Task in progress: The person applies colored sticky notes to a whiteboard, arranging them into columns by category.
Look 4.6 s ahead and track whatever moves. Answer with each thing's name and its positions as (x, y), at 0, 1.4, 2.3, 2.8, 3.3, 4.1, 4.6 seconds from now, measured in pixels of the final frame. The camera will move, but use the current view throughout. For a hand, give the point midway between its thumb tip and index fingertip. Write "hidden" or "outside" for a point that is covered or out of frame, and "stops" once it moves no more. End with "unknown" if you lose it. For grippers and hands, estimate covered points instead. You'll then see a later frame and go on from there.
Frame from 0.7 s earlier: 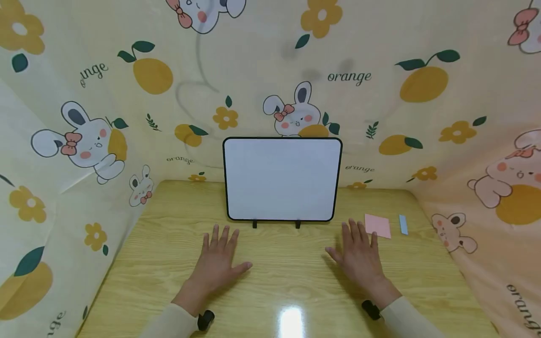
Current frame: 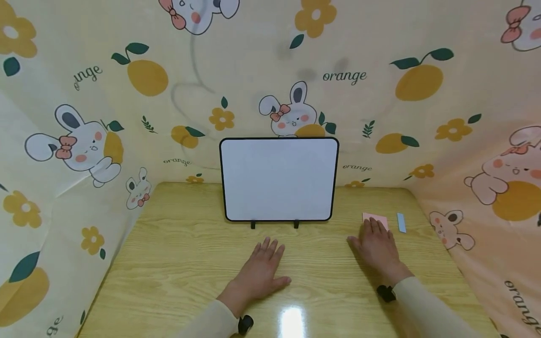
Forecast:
pink sticky note pad: (376, 221) (333, 235) (284, 245) (271, 252) stops
left hand: (291, 261) (301, 258) (284, 255) (273, 269) (270, 263) unknown
right hand: (363, 229) (331, 250) (289, 265) unknown

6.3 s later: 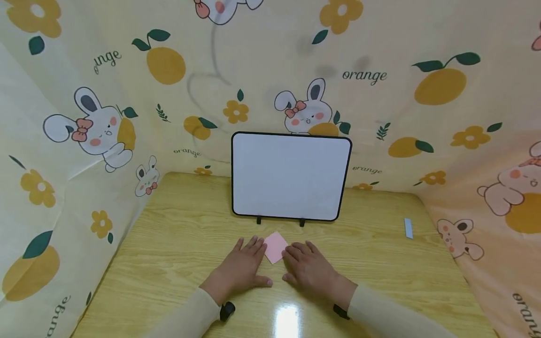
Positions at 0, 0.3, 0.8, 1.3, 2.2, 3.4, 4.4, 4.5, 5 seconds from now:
right hand: (288, 263) (285, 270) (284, 261) (285, 257) (287, 256) (288, 252) (288, 249) stops

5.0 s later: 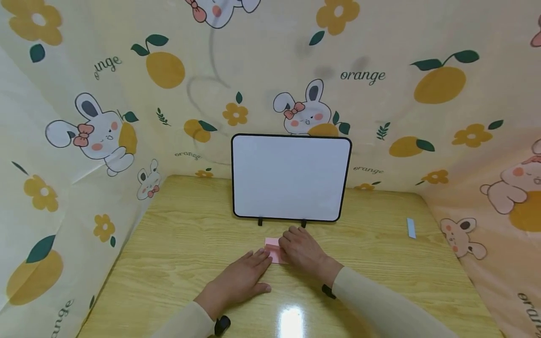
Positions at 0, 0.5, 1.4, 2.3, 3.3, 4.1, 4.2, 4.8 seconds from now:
pink sticky note: (273, 244) (273, 241) (272, 234) (274, 228) (268, 173) (265, 168) (265, 168) (264, 174)
right hand: (289, 247) (289, 240) (288, 228) (290, 222) (283, 180) (279, 174) (279, 175) (272, 179)

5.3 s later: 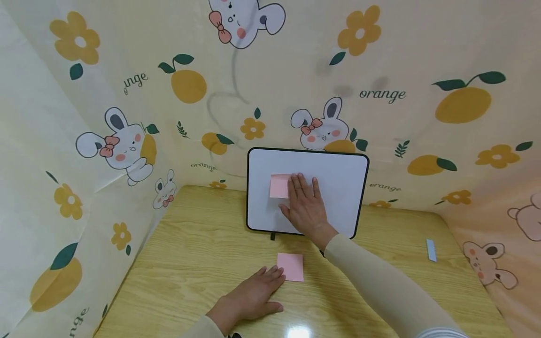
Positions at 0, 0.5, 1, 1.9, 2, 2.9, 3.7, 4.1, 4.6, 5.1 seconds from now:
left hand: (289, 292) (291, 279) (283, 203) (278, 191) (278, 191) (282, 191) (279, 197) (281, 207) (281, 209) (273, 220)
right hand: (290, 193) (292, 196) (293, 196) (292, 195) (289, 193) (297, 200) (295, 197) (295, 209) unknown

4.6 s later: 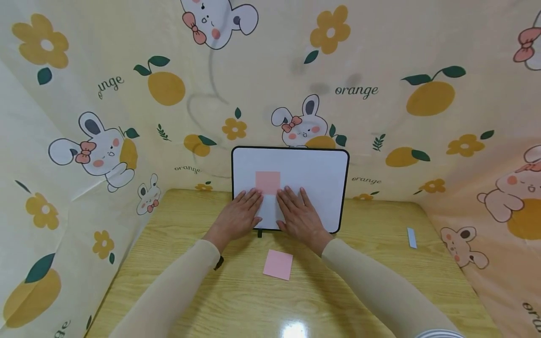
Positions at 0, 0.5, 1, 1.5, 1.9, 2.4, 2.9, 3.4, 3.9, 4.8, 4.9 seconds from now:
left hand: (266, 208) (259, 219) (274, 266) (277, 277) stops

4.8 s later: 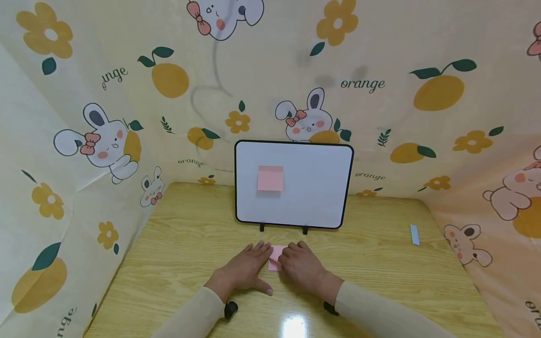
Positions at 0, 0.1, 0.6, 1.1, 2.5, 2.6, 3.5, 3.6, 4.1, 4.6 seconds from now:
pink sticky note: (276, 253) (275, 254) (275, 254) (275, 253) (275, 253) (275, 252) (276, 248) (276, 247) (276, 244) (277, 242)
right hand: (287, 264) (286, 263) (287, 261) (288, 260) (289, 263) (288, 263) (291, 244) (291, 243) (292, 238) (293, 236)

